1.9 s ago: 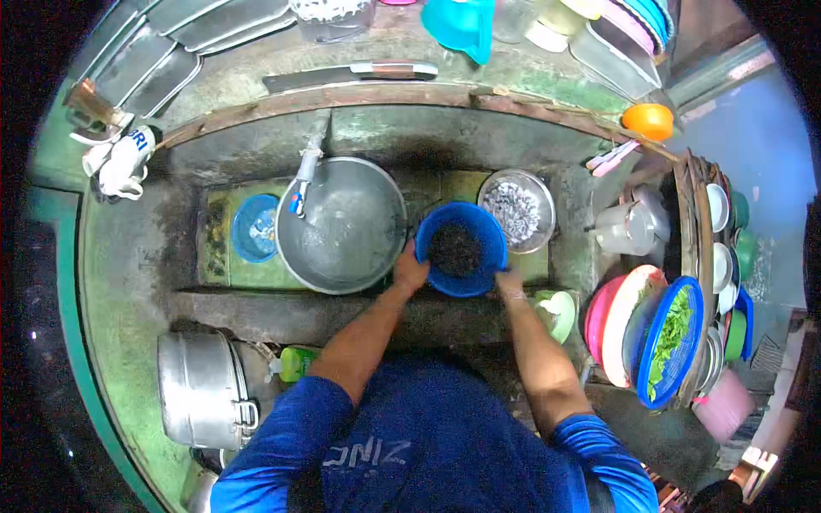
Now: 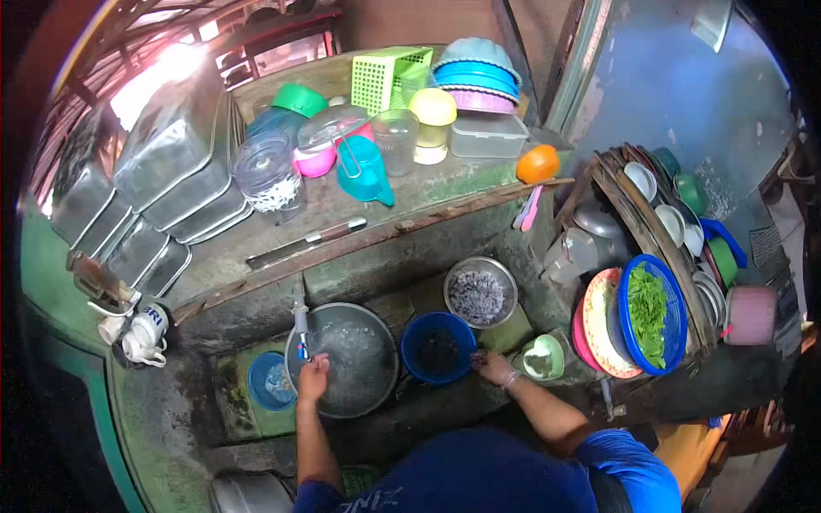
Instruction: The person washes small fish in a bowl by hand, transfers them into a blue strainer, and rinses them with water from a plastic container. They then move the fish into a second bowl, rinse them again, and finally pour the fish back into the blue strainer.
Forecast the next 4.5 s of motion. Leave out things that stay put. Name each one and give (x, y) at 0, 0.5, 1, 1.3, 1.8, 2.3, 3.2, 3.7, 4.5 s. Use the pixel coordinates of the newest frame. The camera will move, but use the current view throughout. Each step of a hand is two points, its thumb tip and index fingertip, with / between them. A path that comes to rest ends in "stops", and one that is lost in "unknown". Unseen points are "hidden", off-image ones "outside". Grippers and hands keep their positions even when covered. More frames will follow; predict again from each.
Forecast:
clear rectangular plastic container: (417, 81) (417, 81) (417, 81) (417, 81) (417, 81) (417, 81) (417, 81) (419, 77) (423, 55)
left hand: (325, 355)/(328, 354) (343, 369)/(347, 368) (345, 344)/(339, 338) (345, 354)/(339, 347) (340, 322)/(340, 317) (287, 73)/(297, 75) (308, 89)/(288, 82) (438, 55)/(422, 51) (441, 67)/(426, 36)
right hand: (475, 363)/(470, 357) (475, 366)/(476, 358) (475, 372)/(476, 365) (482, 374)/(479, 369) (487, 379)/(482, 375) (490, 373)/(484, 368) (490, 373)/(486, 366) (490, 373)/(486, 367) (494, 366)/(490, 361)

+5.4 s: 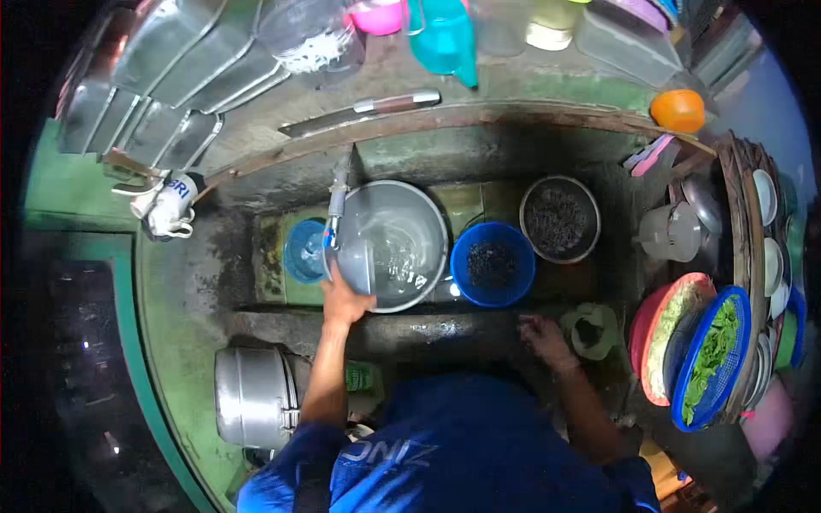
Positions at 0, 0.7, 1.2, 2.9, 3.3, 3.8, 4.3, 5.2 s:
clear rectangular plastic container: (351, 267) (394, 249) (433, 244) (422, 243) (454, 238) (437, 228) (391, 237) (446, 222)
left hand: (375, 290)/(344, 253) (387, 268)/(376, 243) (422, 270)/(401, 229) (416, 266)/(408, 245) (447, 259)/(427, 229) (426, 243)/(401, 218) (401, 249)/(381, 245) (438, 246)/(415, 215)
right hand: (525, 327)/(524, 319) (529, 316)/(527, 309) (526, 320)/(525, 312) (532, 343)/(532, 334) (535, 350)/(534, 341) (532, 347)/(530, 340) (539, 362)/(538, 356) (521, 344)/(521, 335)

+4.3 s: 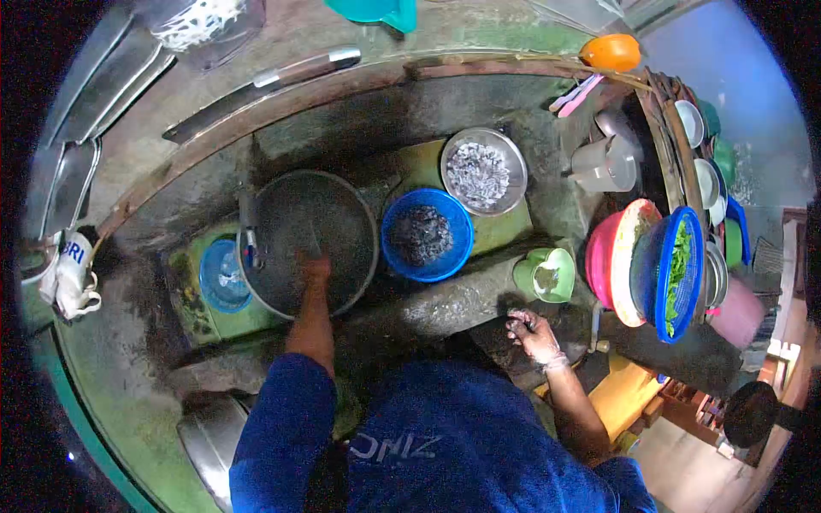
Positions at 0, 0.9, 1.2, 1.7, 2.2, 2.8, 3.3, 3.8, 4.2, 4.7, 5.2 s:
clear rectangular plastic container: (308, 233) (378, 201) (400, 215) (330, 256) stops
left hand: (323, 244)/(300, 246) (375, 230)/(342, 201) (386, 238)/(349, 218) (362, 301)/(317, 294) (406, 345)/(353, 317) (400, 347)/(356, 318) stops
right hand: (512, 321)/(507, 315) (490, 309)/(485, 300) (479, 287)/(475, 277) (411, 235)/(409, 220) (415, 246)/(419, 243) (417, 251)/(421, 240) (422, 248)/(421, 234) (414, 248)/(415, 245) (424, 234)/(416, 222) (424, 250)/(423, 246) (416, 235)/(421, 229)

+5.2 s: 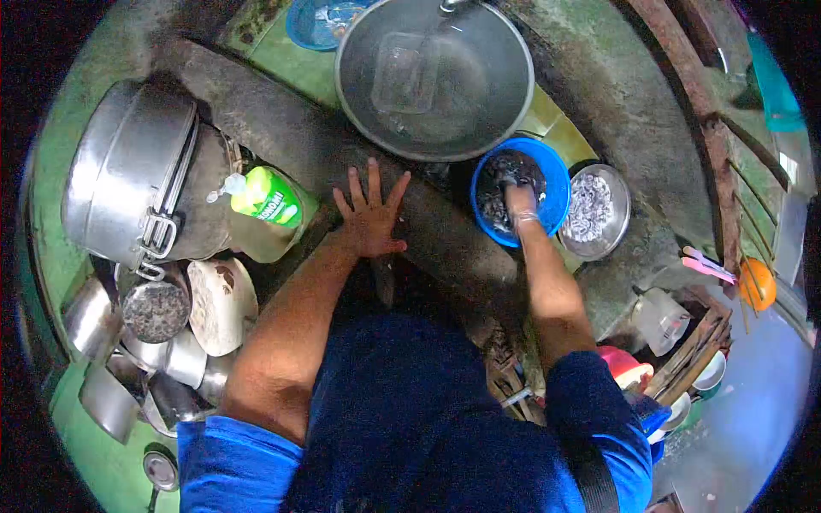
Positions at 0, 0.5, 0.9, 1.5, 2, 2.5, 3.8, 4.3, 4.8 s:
right hand: (506, 182)/(511, 183) (489, 204)/(493, 194) (490, 192)/(491, 197) (490, 179)/(492, 169) (493, 192)/(495, 191) (508, 181)/(517, 174) (483, 185)/(495, 175) (494, 192)/(498, 190) (491, 193)/(502, 186)

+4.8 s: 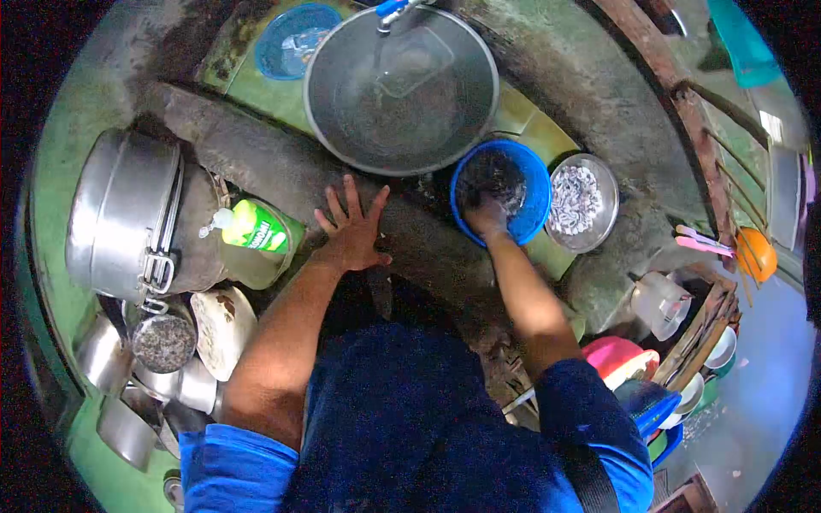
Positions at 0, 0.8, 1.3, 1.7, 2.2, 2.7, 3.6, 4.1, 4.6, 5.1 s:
blue plastic strainer with small fish: (500, 194) (500, 194) (500, 194) (500, 194) (500, 194) (500, 194) (494, 191) (501, 192) (541, 204) (536, 204)
right hand: (472, 198)/(483, 190) (485, 193)/(486, 184) (468, 195)/(477, 193) (480, 184)/(481, 187) (470, 193)/(478, 183) (470, 197)/(475, 198) (529, 216)/(552, 212) (531, 223)/(538, 211) (538, 250)/(541, 236) (541, 255)/(558, 233)

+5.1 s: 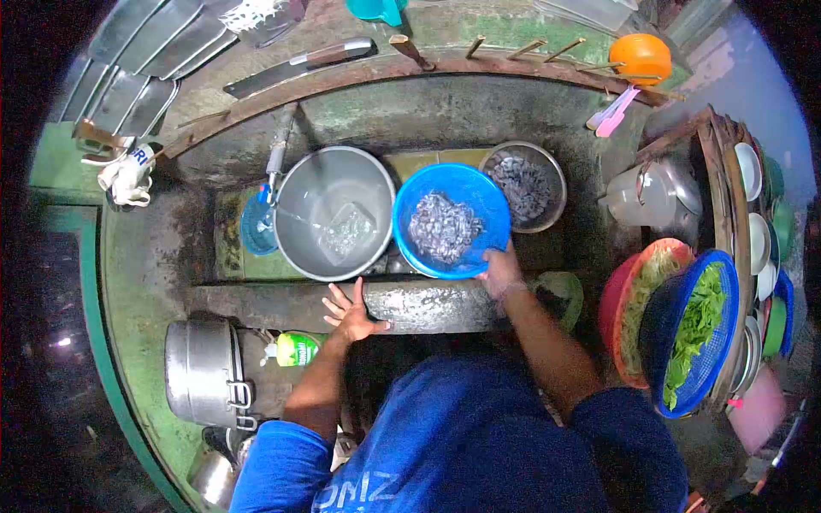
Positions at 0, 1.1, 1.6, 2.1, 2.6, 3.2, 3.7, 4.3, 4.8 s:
blue plastic strainer with small fish: (452, 221) (460, 218) (481, 207) (568, 212) (561, 220) (550, 209) (481, 213) (451, 227) (451, 227)
clear rectangular plastic container: (348, 231) (348, 231) (348, 231) (348, 231) (348, 231) (348, 231) (348, 231) (349, 192) (319, 203)
steel bowl: (421, 259) (421, 259) (428, 233) (436, 213) (433, 198) (424, 191) (435, 227) hidden hidden
left hand: (390, 326)/(356, 276) (387, 311)/(358, 277) (409, 266)/(423, 257) (429, 254)/(432, 255) (412, 203)/(417, 204) (411, 202)/(412, 195) (433, 271)/(444, 262) (353, 206)/(355, 210) (320, 219)/(316, 199)
right hand: (478, 251)/(488, 225) (493, 250)/(501, 221) (511, 240)/(521, 214) (574, 269)/(592, 242) (570, 279)/(581, 257) (560, 268)/(571, 241) (499, 250)/(506, 230) (494, 265)/(501, 250) (509, 331)/(511, 318)

